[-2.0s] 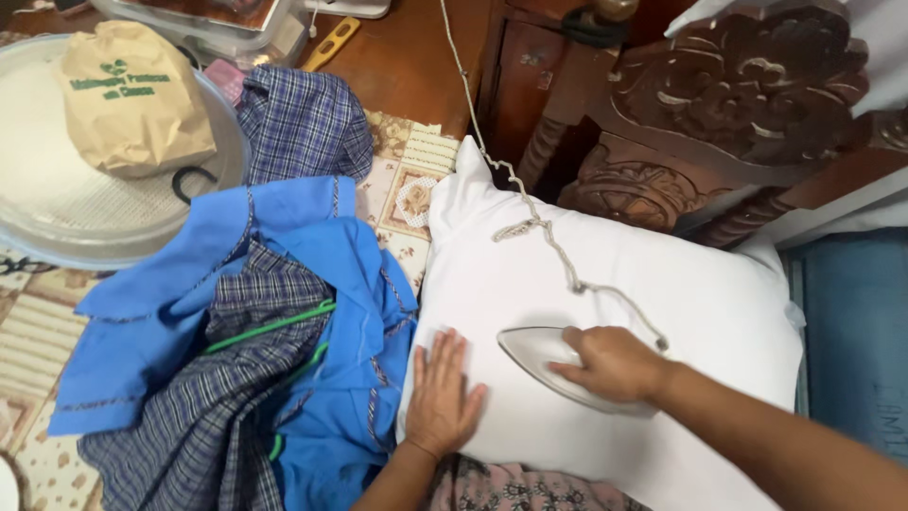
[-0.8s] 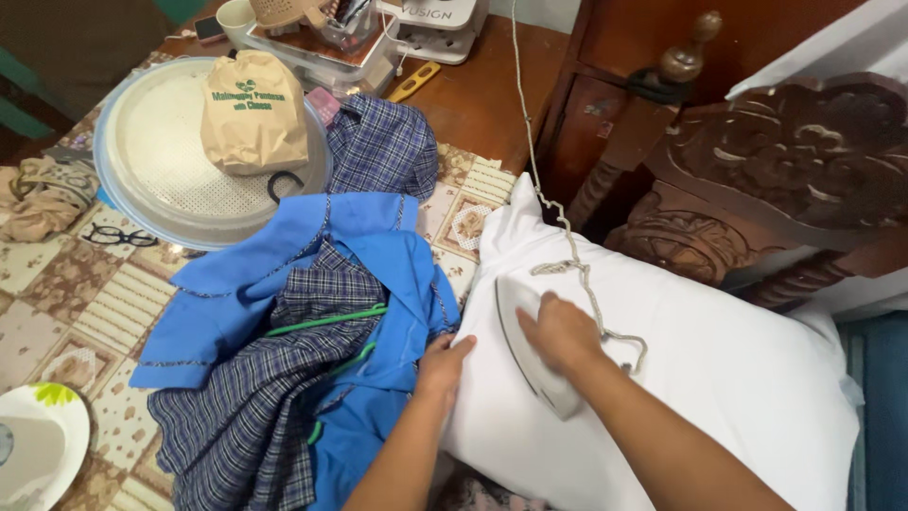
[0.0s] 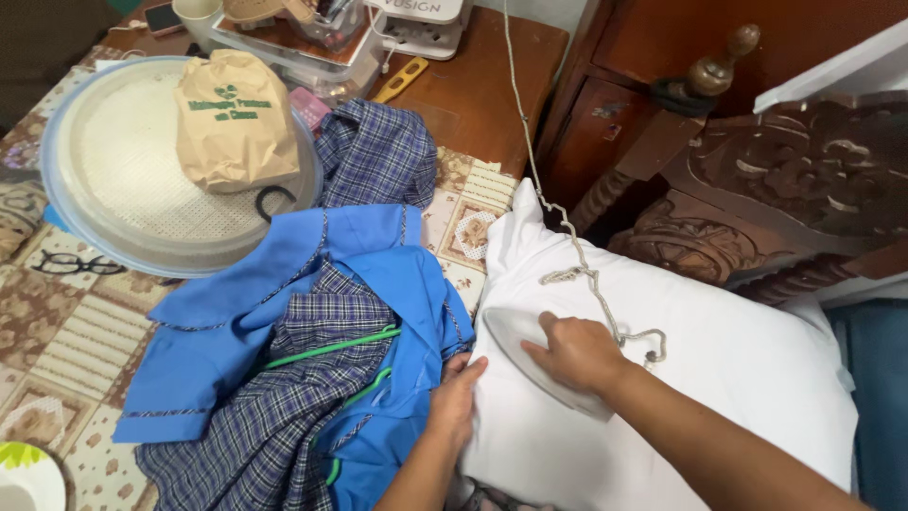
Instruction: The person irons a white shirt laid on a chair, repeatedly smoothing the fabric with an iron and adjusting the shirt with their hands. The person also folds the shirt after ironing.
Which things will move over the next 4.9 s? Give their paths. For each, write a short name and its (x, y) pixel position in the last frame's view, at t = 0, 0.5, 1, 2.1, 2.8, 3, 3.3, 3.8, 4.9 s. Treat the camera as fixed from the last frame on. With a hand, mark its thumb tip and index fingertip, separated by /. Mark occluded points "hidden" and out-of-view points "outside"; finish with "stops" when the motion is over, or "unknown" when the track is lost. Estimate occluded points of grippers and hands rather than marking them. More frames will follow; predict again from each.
white electric iron: (546, 361) (585, 395) (726, 383) (673, 399) (673, 391) (669, 398) (620, 374) (736, 407) (802, 406)
left hand: (483, 362)/(478, 354) (477, 361)/(476, 356) (495, 354)/(461, 332) (502, 349)/(484, 328) (498, 349)/(481, 329) (498, 351)/(480, 331) (497, 352)/(478, 331) (562, 368)/(542, 324) (625, 395)/(599, 335)
right hand: (526, 342)/(551, 329) (564, 375)/(585, 360) (798, 373)/(767, 373) (679, 354)/(702, 372) (671, 354)/(691, 368) (653, 369)/(667, 357) (625, 333)/(638, 351) (747, 363)/(764, 387) (825, 370)/(831, 403)

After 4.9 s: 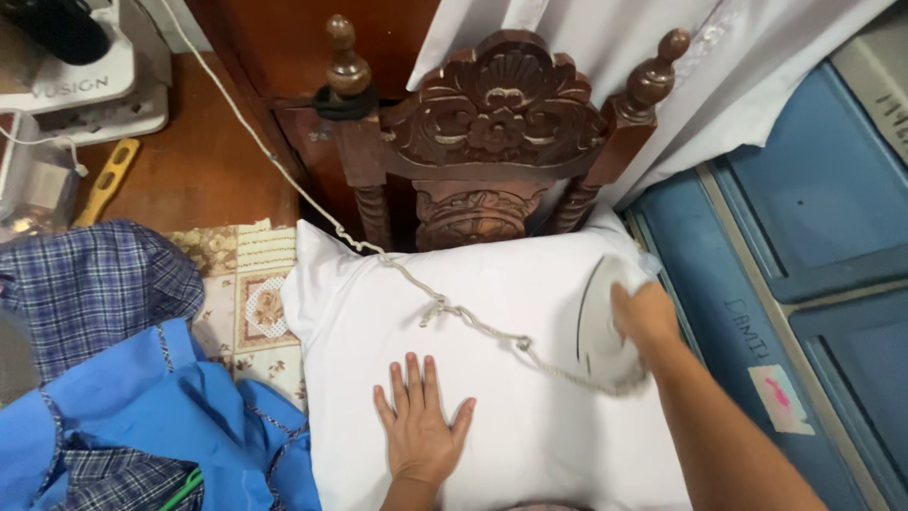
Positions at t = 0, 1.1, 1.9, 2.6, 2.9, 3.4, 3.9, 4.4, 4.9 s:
white electric iron: (613, 324) (640, 346) (532, 327) (546, 420) (479, 452) (526, 453) (577, 374) (574, 359) (609, 278)
white shirt: (494, 369) (494, 369) (494, 369) (494, 369) (494, 369) (494, 369) (494, 369) (485, 390) (431, 395)
left hand: (470, 403)/(423, 361) (469, 405)/(423, 361) (465, 409)/(419, 366) (390, 457)/(349, 423) (347, 458)/(307, 444) (344, 454)/(307, 441) (324, 433)/(309, 435) (312, 364)/(303, 373) (207, 293)/(194, 296)
right hand: (613, 288)/(631, 309) (651, 310)/(655, 338) (514, 297)/(540, 287) (547, 428)/(522, 400) (481, 467)/(456, 431) (521, 462)/(500, 431) (562, 340)/(589, 335) (560, 319)/(580, 330) (629, 277)/(628, 277)

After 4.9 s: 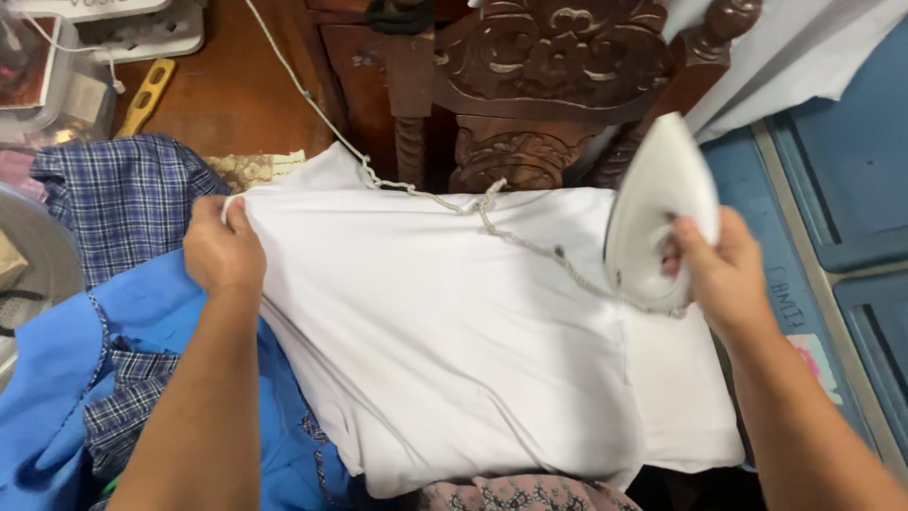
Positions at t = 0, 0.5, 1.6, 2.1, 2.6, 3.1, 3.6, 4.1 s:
white electric iron: (661, 220) hidden (528, 337) (579, 336) (553, 330) (564, 321) (629, 285) (564, 323)
white shirt: (461, 326) (474, 336) (467, 350) (473, 344) (480, 337) (466, 340) (476, 336) (462, 339)
left hand: (243, 204)/(229, 207) (372, 414)/(331, 388) (469, 491)/(458, 456) (495, 419)/(487, 419) (353, 333)/(344, 341) (320, 329)/(300, 338) (369, 316)/(304, 298) (292, 343)/(277, 357)

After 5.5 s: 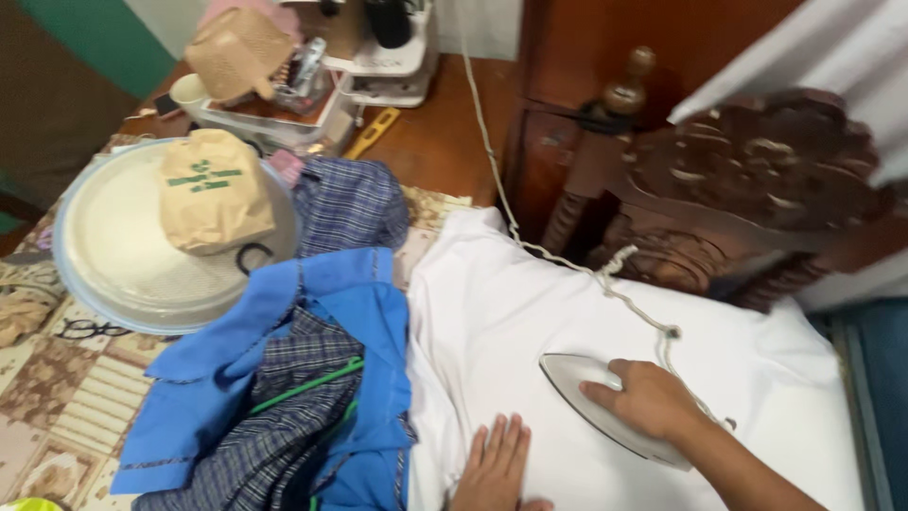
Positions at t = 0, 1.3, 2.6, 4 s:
white electric iron: (610, 406) (436, 133) stops
white shirt: (582, 383) (582, 383) (623, 422) (626, 408)
left hand: (544, 494)/(519, 430) (445, 358)/(414, 317) (430, 467)/(417, 461) (463, 325)/(434, 301)
right hand: (585, 387)/(615, 372) (505, 274)/(521, 259) outside (855, 372)/outside

